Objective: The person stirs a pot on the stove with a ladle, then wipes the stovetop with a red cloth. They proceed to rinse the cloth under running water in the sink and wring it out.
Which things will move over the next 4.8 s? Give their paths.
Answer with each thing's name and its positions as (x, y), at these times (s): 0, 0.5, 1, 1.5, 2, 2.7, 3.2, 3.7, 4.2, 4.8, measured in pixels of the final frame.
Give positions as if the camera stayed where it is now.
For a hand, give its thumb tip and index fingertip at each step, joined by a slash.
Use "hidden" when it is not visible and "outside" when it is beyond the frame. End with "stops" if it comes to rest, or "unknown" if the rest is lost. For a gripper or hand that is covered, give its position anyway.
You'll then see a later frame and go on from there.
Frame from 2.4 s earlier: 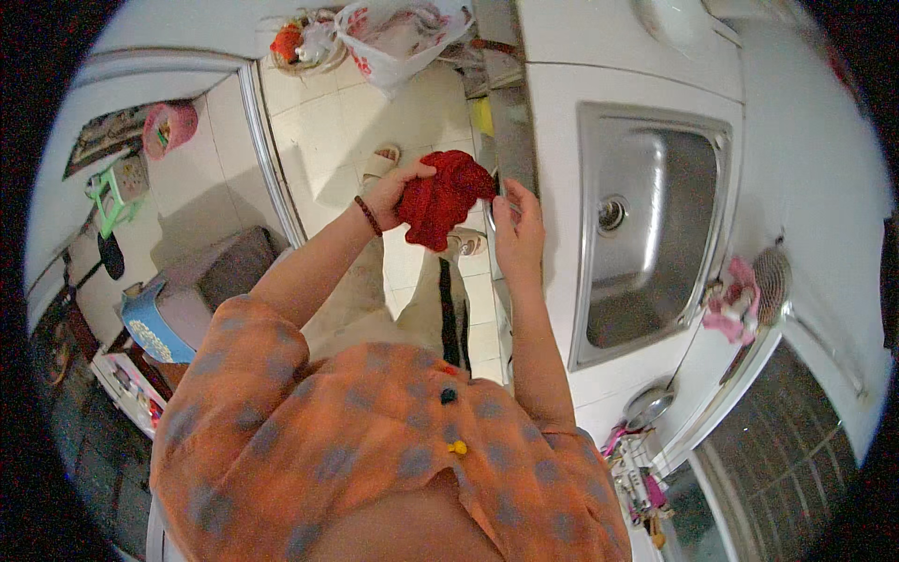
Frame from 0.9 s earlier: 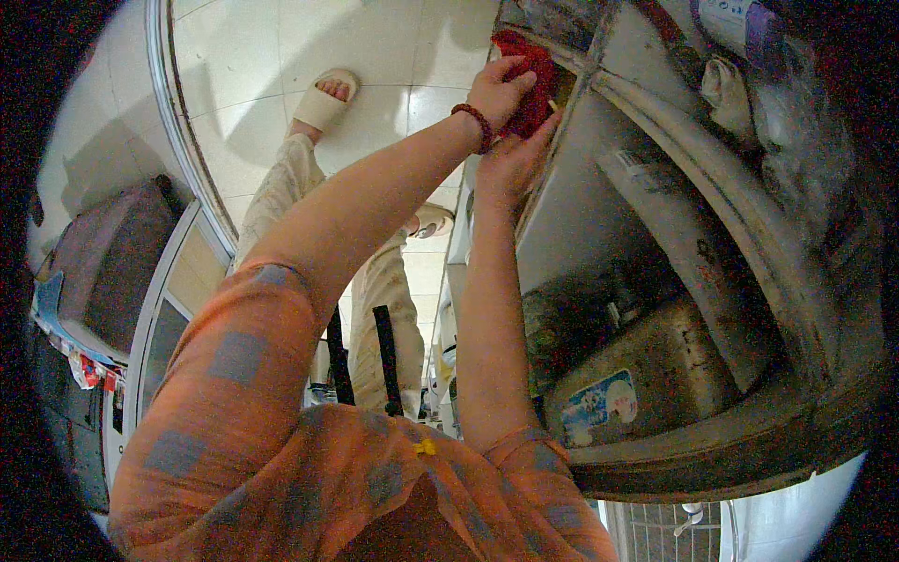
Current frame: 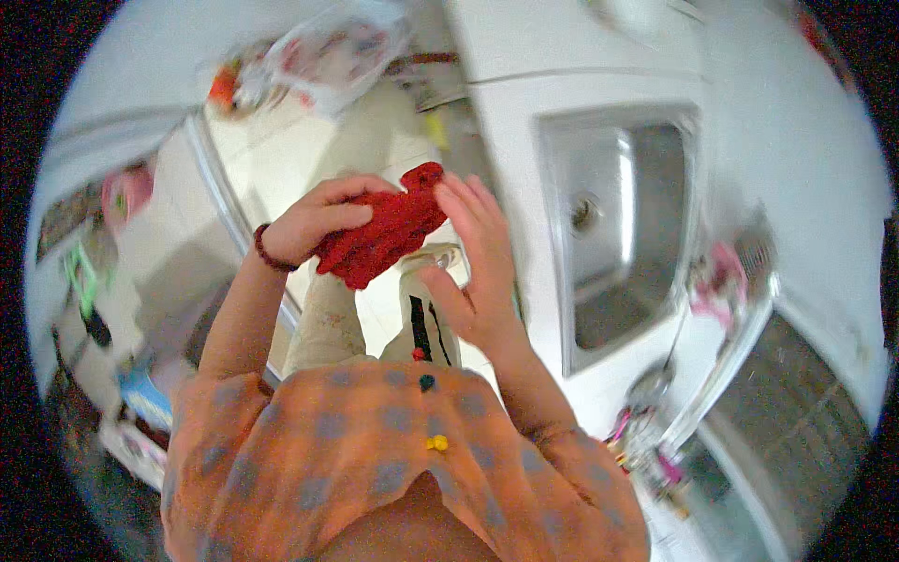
red cloth: (382, 229) (653, 350) (652, 333) (638, 313) (604, 319) (637, 314) (610, 316) (641, 338) (658, 329) (616, 309)
left hand: (371, 211)/(399, 196) (685, 335)/(685, 316) (677, 314)/(669, 308) (678, 280)/(658, 287) (653, 260)/(645, 274) (675, 310)/(657, 297) unknown
right hand: (414, 268)/(440, 193) (688, 356)/(691, 345) (674, 343)/(674, 335) (677, 320)/(670, 307) (671, 317)/(663, 303) (676, 308)/(659, 291) (660, 289)/(640, 285) (670, 323)/(666, 315) (681, 334)/(677, 323) (673, 303)/(657, 298)

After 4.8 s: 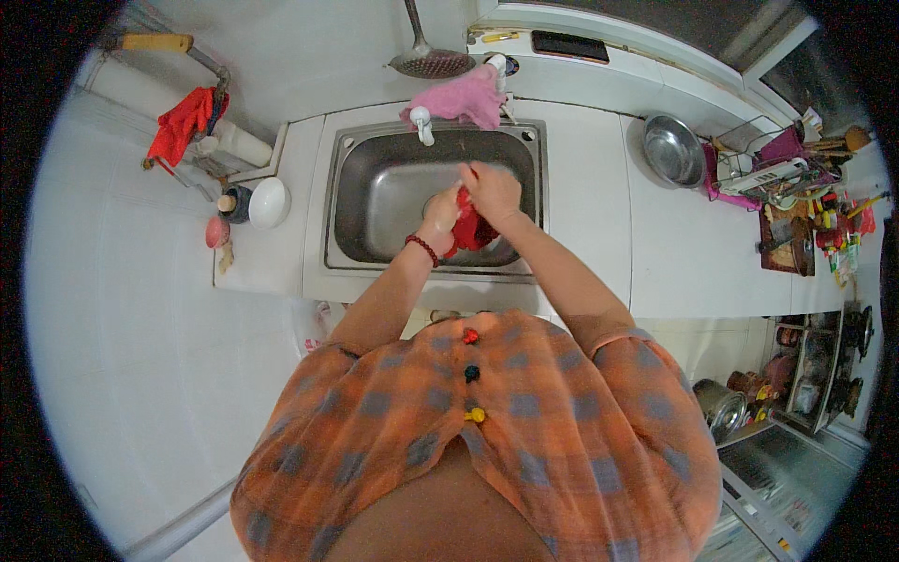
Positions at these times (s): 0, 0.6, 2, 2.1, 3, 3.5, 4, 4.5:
red cloth: (472, 225) (477, 199) (472, 216) (469, 218) (474, 227) (481, 207) (498, 211) (463, 238)
left hand: (457, 181)/(468, 189) (436, 184)/(446, 196) (448, 173)/(456, 179) (449, 174)/(458, 178) (467, 192)/(474, 193) (458, 185)/(466, 190) (452, 184)/(463, 193) (452, 185)/(459, 196)
right hand: (459, 171)/(471, 178) (434, 208)/(437, 207) (484, 161)/(472, 174) (476, 181)/(472, 193) (478, 182)/(475, 185) (494, 164)/(486, 171) (436, 192)/(445, 197) (449, 173)/(457, 181)

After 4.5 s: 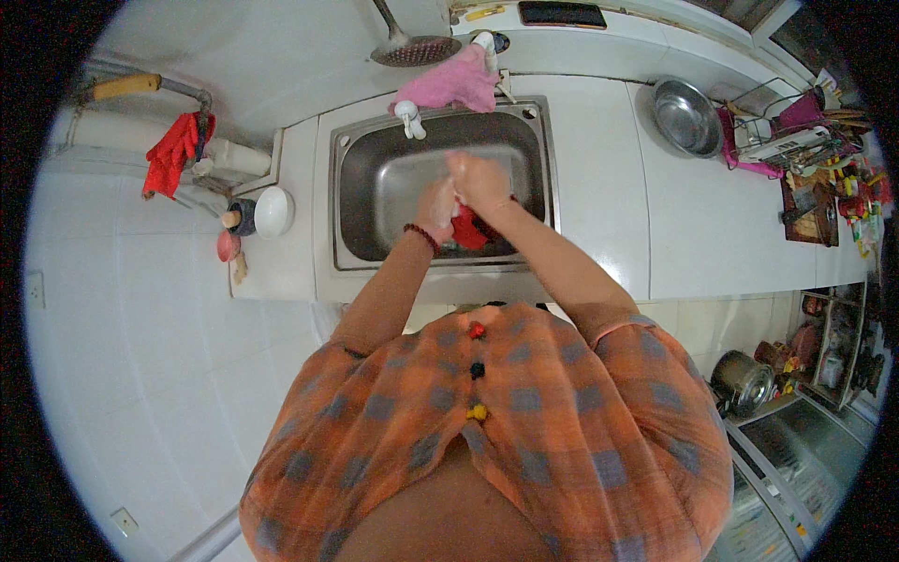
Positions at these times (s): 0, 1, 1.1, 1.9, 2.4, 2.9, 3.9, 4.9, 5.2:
red cloth: (471, 229) (499, 196) (472, 226) (475, 212) (469, 214) (470, 213) (483, 198) (477, 189) (484, 200)
left hand: (454, 175)/(463, 185) (441, 174)/(456, 177) (461, 171)/(470, 179) (448, 157)/(470, 169) (457, 173)/(469, 170) (460, 165)/(469, 172) (468, 175)/(474, 163) (442, 165)/(457, 157) (416, 169)/(435, 176)
right hand: (448, 163)/(459, 170) (427, 183)/(440, 185) (446, 163)/(457, 165) (445, 147)/(461, 158) (445, 147)/(455, 155) (453, 136)/(459, 137) (494, 147)/(487, 144) (503, 171)/(495, 164) (512, 138)/(503, 142)

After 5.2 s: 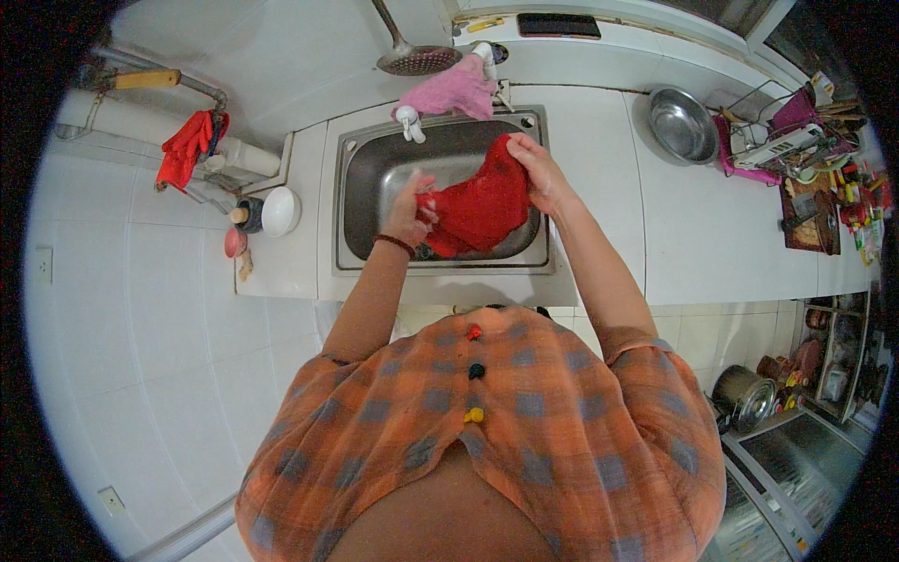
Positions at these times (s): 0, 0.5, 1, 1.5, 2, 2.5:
red cloth: (480, 204) (454, 196) (469, 205) (479, 208) (493, 221) (489, 207)
left hand: (417, 173)/(435, 180) (438, 161)/(455, 166) (442, 166)/(451, 160) (439, 166)/(459, 169) (447, 175)/(460, 179) (453, 179)/(467, 188)
right hand: (507, 143)/(499, 147) (446, 180)/(448, 171) (468, 156)/(466, 161) (484, 169)/(481, 175) (437, 177)/(450, 182) (431, 192)/(441, 196)

